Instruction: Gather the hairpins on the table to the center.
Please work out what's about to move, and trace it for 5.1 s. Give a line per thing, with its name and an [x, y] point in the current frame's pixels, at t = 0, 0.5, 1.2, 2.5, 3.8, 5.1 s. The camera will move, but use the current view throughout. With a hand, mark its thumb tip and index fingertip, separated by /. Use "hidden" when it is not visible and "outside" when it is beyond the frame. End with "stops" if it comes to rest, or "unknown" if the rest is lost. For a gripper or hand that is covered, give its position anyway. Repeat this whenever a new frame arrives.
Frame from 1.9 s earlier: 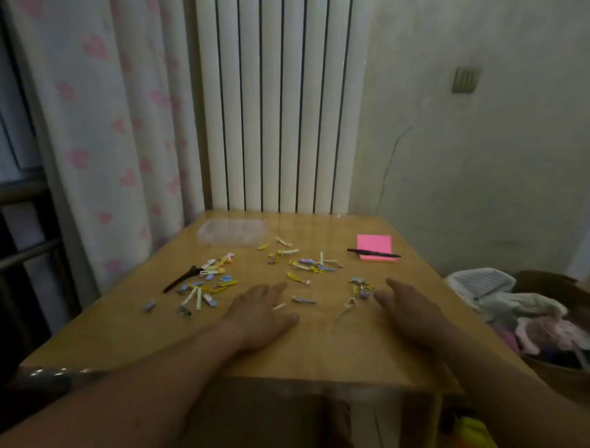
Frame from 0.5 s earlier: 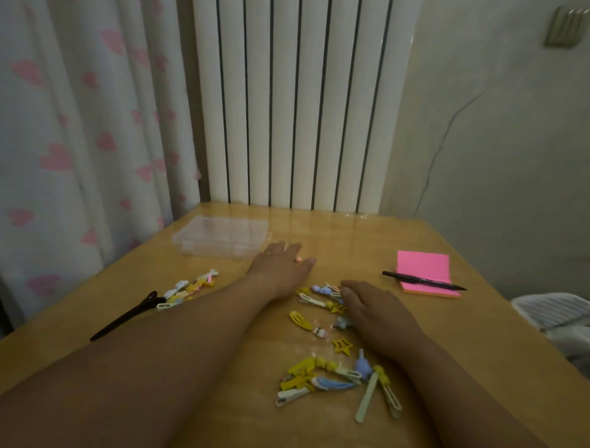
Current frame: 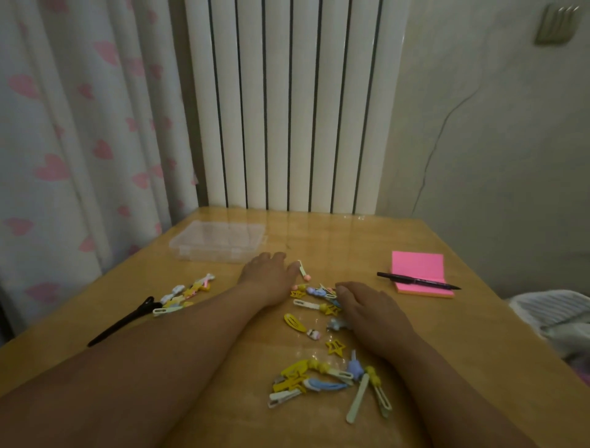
long black hair clip: [125, 320] [125, 320] [125, 320] [125, 320] hidden [238, 356]
bunch of colorful hairpins: [324, 348] [327, 346] [324, 344] [313, 375] [319, 357] [312, 367]
left hand: [297, 263]/[283, 263] [299, 267]/[301, 258] [278, 276]/[284, 265] [313, 307]/[327, 318] [144, 294]/[152, 284] [166, 312]/[188, 312]
right hand: [343, 289]/[335, 287] [343, 288]/[334, 286] [343, 289]/[333, 290] [341, 311]/[327, 312] [174, 310]/[194, 299] [309, 306]/[314, 304]

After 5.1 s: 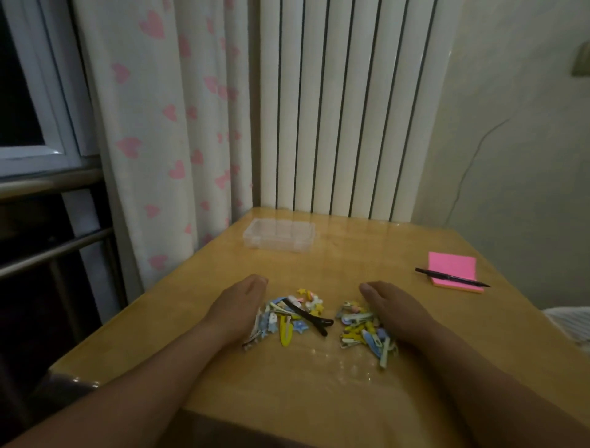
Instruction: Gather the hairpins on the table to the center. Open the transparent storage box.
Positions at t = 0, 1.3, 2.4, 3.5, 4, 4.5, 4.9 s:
transparent plastic storage box: [279, 234] [279, 234] [279, 234] [374, 276] [380, 279] [369, 276] [365, 280]
long black hair clip: [309, 317] [334, 340] [331, 351] stops
bunch of colorful hairpins: [365, 331] [343, 334] [344, 339] stops
left hand: [260, 278]/[270, 282] [331, 279]/[343, 288] [284, 246]/[286, 250] [335, 264]/[330, 278] [372, 289]/[359, 260] [345, 214]/[332, 221] [333, 243]/[328, 256]
right hand: [363, 285]/[364, 287] [363, 288]/[351, 300] [326, 253]/[327, 258] [388, 292]/[418, 276] [391, 299]/[420, 278] [409, 279]/[421, 273] [403, 282]/[409, 287]

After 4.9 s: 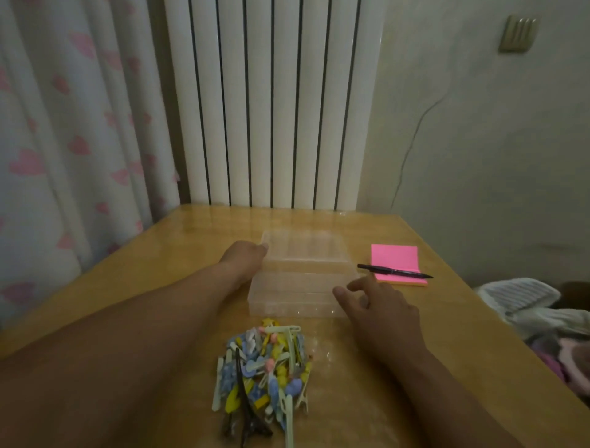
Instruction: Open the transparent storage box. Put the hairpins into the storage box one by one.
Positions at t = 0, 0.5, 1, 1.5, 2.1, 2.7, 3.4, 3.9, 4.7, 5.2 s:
pale green hairpin with pink tip: hidden hidden hidden [314, 301] [313, 314] [317, 301] [323, 286] [274, 258] [265, 275] [265, 275]
left hand: [265, 243]/[261, 257] [233, 269]/[236, 279] [237, 270]/[241, 282] [238, 271]/[244, 283] [243, 273]/[245, 286] [243, 276]/[247, 288] [259, 270]/[255, 274] [259, 274]/[256, 269] stops
right hand: [339, 286]/[349, 288] [303, 305]/[303, 306] [290, 326]/[286, 328] [314, 296]/[312, 276] [306, 319]/[310, 314] [312, 307]/[314, 316] [319, 284]/[324, 292] [266, 251]/[273, 258] [277, 258]/[276, 267] [286, 325]/[282, 321]

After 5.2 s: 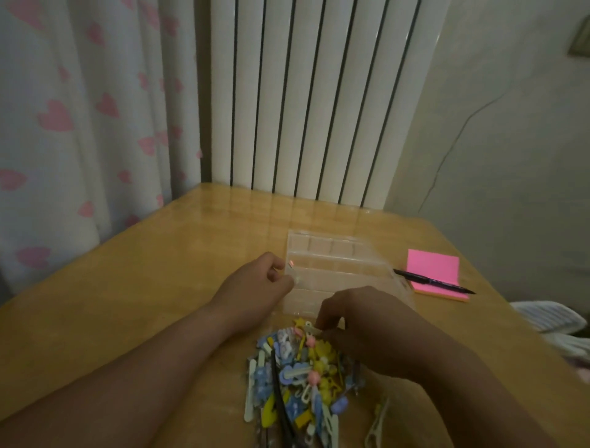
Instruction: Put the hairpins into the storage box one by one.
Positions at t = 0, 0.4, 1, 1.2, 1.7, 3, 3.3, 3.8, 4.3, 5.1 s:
pale green bar hairpin: hidden [333, 289] [339, 286] [342, 286] [342, 256] [297, 269] [301, 277] stops
hairpin with pink and yellow beads: [310, 336] [310, 336] [310, 336] [310, 336] [310, 336] [310, 336] [310, 336] [310, 336] [310, 341] [342, 276]
right hand: [322, 331]/[316, 325] [335, 297]/[330, 296] [347, 286]/[331, 286] [351, 286]/[333, 285] [346, 256]/[337, 253] [298, 265]/[307, 269] [322, 243]/[322, 253] [320, 305]/[317, 311] [305, 323]/[304, 324] [355, 264]/[347, 257]

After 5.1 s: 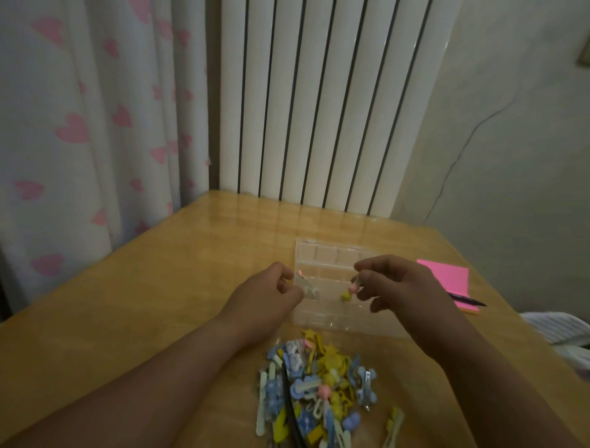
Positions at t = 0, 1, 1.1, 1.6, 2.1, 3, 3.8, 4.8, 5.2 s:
hairpin with pink and yellow beads: [352, 288] [309, 272] [309, 273] [311, 280] stops
small yellow hairpin: hidden hidden hidden hidden hidden [341, 311] [324, 281] stops
right hand: [366, 276]/[357, 268] [319, 267]/[324, 264] [319, 270]/[323, 269] [327, 266]/[331, 278] [332, 336]/[327, 334] [349, 315]/[342, 309] [336, 272]/[335, 277] [331, 345]/[322, 335] [329, 348]/[328, 338]

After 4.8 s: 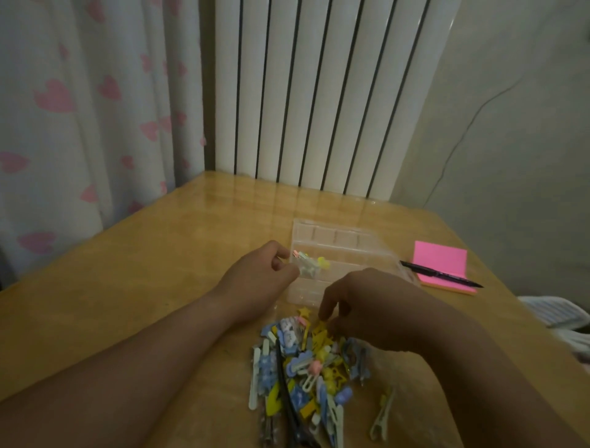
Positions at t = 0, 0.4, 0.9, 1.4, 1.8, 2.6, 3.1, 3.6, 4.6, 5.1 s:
right hand: [326, 324]/[317, 313] [324, 326]/[324, 316] [341, 240]/[344, 245] [335, 267]/[348, 269] [325, 266]/[322, 270] [313, 308]/[306, 303] [315, 317]/[305, 308] [311, 316]/[314, 311] [324, 297]/[323, 306] [342, 257]/[344, 259]

